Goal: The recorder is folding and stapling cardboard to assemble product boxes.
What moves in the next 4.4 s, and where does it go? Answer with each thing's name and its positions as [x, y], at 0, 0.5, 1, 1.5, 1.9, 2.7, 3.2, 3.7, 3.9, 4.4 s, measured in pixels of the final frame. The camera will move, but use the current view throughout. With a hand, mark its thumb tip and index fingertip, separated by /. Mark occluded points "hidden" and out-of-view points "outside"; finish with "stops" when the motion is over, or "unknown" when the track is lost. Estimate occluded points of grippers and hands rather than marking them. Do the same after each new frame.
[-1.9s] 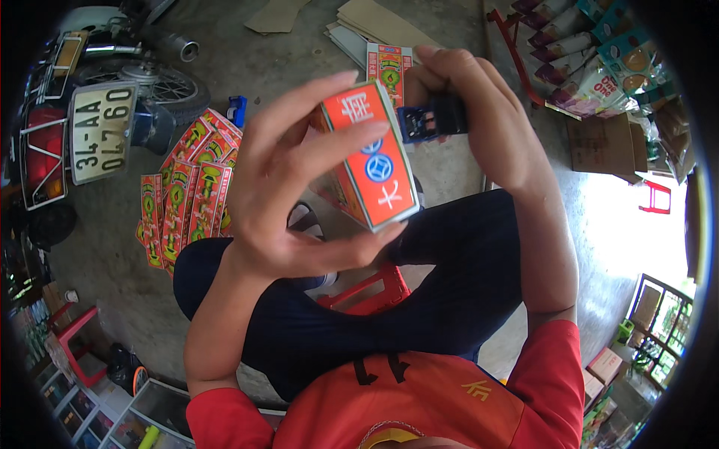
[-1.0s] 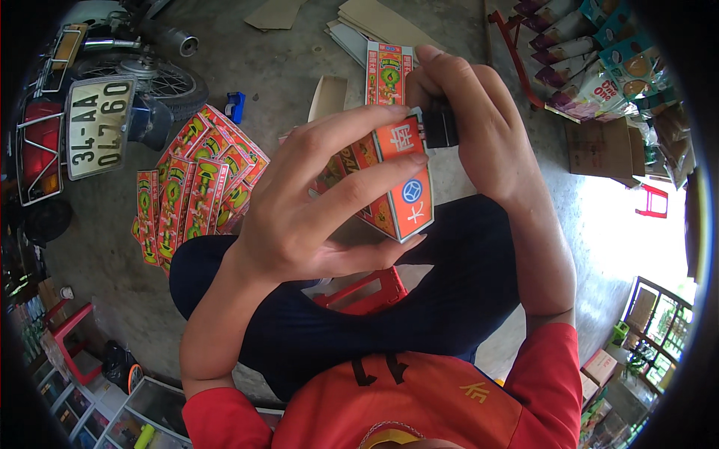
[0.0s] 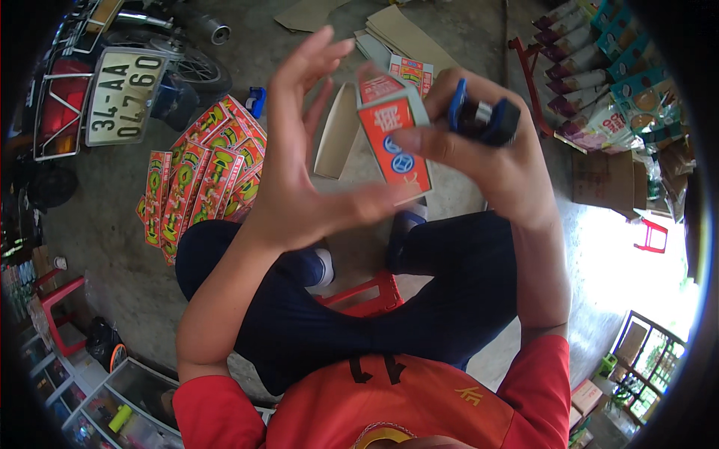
red printed box lid: [393, 137] [302, 122] [342, 159] [370, 155] [353, 167] [357, 166] [363, 164] [384, 146] [364, 160] [345, 174]
blue and black stapler: [483, 117] [387, 268] [497, 139] [481, 170] [436, 172] [482, 133] [498, 135] [490, 133] [479, 130] [481, 148]
left hand: [415, 201]/[354, 42] [161, 59]/[263, 33] [324, 108]/[371, 89] [365, 110]/[391, 100] [324, 97]/[377, 84] [347, 112]/[376, 83] [376, 134]/[375, 74] [420, 192]/[412, 71] [393, 178]/[395, 56] [363, 135]/[386, 45]
right hand: [410, 148]/[423, 131] [397, 260]/[367, 248] [422, 156]/[401, 74] [445, 140]/[436, 73] [399, 185]/[386, 120] [417, 156]/[417, 101] [441, 121]/[429, 92] [430, 135]/[441, 106] [414, 128]/[422, 97] [410, 148]/[428, 90]

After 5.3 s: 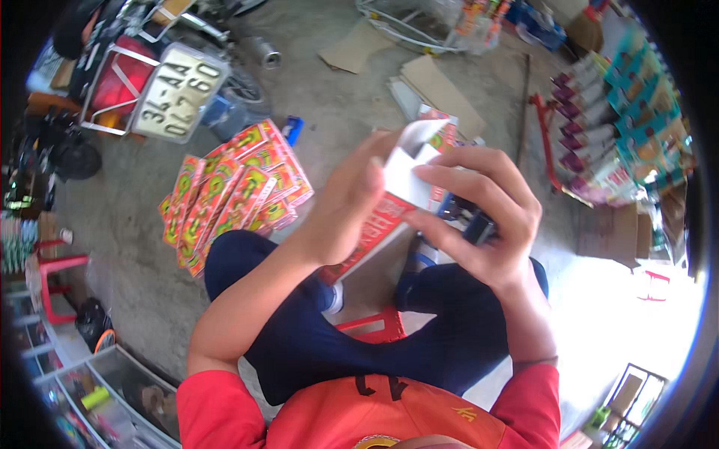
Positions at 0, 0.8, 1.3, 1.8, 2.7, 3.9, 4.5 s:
red printed box lid: [388, 202] [399, 213] [404, 234] [401, 239] [408, 204] [412, 184] [416, 186]
blue and black stapler: [467, 218] [470, 222] [472, 223] [471, 224] [487, 195] [454, 198] [451, 200]
left hand: [368, 158]/[426, 134] [381, 158]/[430, 133] [391, 156]/[451, 144] [387, 163]/[443, 166] [427, 187]/[412, 114] [425, 212]/[416, 130] [429, 217]/[422, 135]
right hand: [420, 215]/[432, 170] [424, 221]/[442, 175] [422, 227]/[457, 152] [419, 230]/[446, 184] [441, 206]/[459, 155] [454, 185]/[450, 166] [452, 183]/[449, 164]

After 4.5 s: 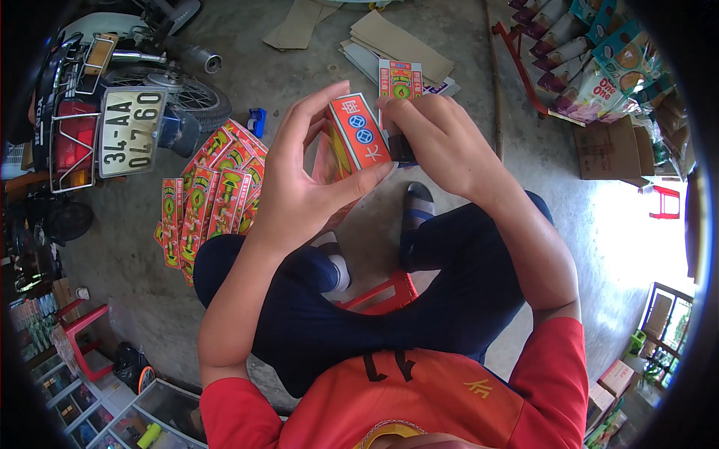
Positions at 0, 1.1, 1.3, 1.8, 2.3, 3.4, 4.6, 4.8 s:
red printed box lid: [353, 144] [348, 145] [356, 170] [356, 172] [358, 174] [361, 176] [362, 171] [362, 170]
blue and black stapler: [401, 146] [371, 146] [362, 123] [367, 122] [359, 122] [365, 120] stops
left hand: [379, 172]/[343, 88] [369, 174]/[335, 95] [357, 169]/[323, 87] [353, 169]/[323, 91] [360, 176]/[330, 92] [363, 184]/[343, 103] [362, 188]/[350, 110] unknown
right hand: [396, 128]/[388, 109] [376, 138]/[371, 116] [375, 105]/[368, 80] [370, 77]/[383, 121] [366, 89]/[360, 96] [368, 80]/[366, 117] [373, 89]/[378, 114] [372, 87]/[378, 113]

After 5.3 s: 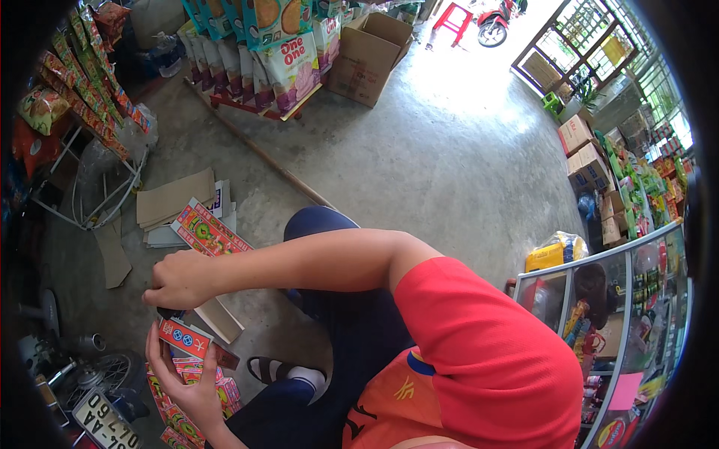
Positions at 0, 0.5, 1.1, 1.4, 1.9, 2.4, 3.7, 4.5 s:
blue and black stapler: [171, 312] [172, 310] [174, 311] [184, 294] [184, 291] [184, 292] [188, 290] [194, 297]
right hand: [150, 298]/[174, 298] [154, 298]/[159, 292] [150, 294]/[169, 294] [169, 283]/[156, 275] [142, 276]/[178, 287] [142, 276]/[175, 284] [148, 273]/[174, 281] [165, 287]/[172, 285]

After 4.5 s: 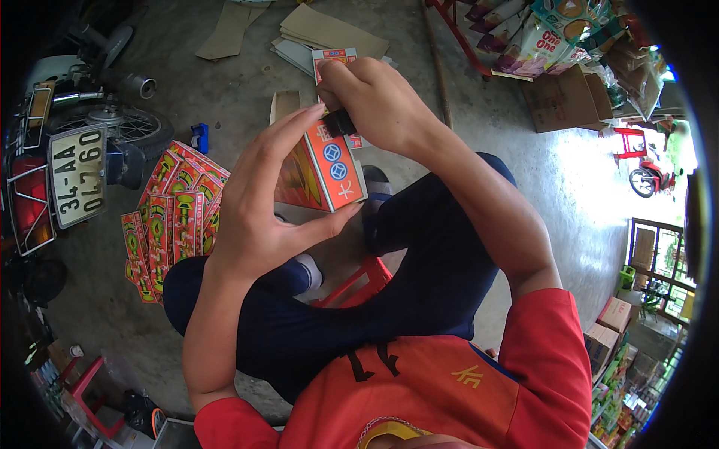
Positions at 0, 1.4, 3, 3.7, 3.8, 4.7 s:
red printed box lid: [322, 166] [219, 96] [166, 144] [150, 138] [144, 134] [174, 123]
blue and black stapler: [340, 122] [312, 197] hidden [327, 207] [338, 189] [379, 30]
plain brown cardboard tray: [285, 107] [285, 107] [285, 107] [283, 173] [283, 179] [202, 46]
left hand: [346, 200]/[323, 110] [187, 93]/[262, 59] [76, 139]/[126, 86] [99, 141]/[133, 104] [94, 134]/[133, 97] [116, 126]/[153, 90]
right hand: [326, 84]/[323, 90] [291, 190]/[272, 191] [298, 156]/[307, 152] [314, 180]/[312, 188] [326, 158]/[325, 170] [311, 43]/outside

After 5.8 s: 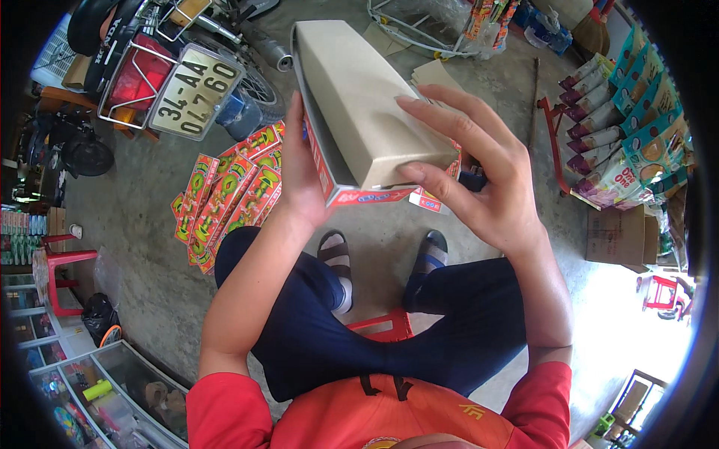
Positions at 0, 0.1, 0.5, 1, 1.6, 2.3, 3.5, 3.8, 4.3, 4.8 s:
red printed box lid: [328, 163] [336, 158] [353, 156] [359, 148] [360, 135] [367, 128] [360, 119] [319, 130] [290, 130] [329, 215]
blue and black stapler: [472, 177] [464, 181] [471, 182] [480, 172] [483, 171] [482, 174] [488, 170] [485, 164] [474, 157] hidden
plain brown cardboard tray: [368, 103] [378, 101] [394, 106] [400, 101] [401, 97] [408, 105] [404, 106] [328, 82] [296, 68] [374, 230]
left hand: [300, 92]/[363, 86] [313, 93]/[378, 91] [335, 101]/[397, 101] [333, 103]/[401, 107] [343, 112]/[401, 116] [348, 122]/[396, 116] [396, 161]/[372, 99] [408, 177]/[384, 107] [399, 208]/[412, 122] [359, 111]/[399, 128]
right hand: [412, 176]/[413, 104] [409, 177]/[407, 111] [418, 166]/[412, 108] [428, 153]/[422, 100] [434, 146]/[430, 95] [424, 164]/[436, 101] [431, 192]/[434, 95] [428, 181]/[450, 83] [438, 171]/[460, 86] [449, 146]/[395, 107]

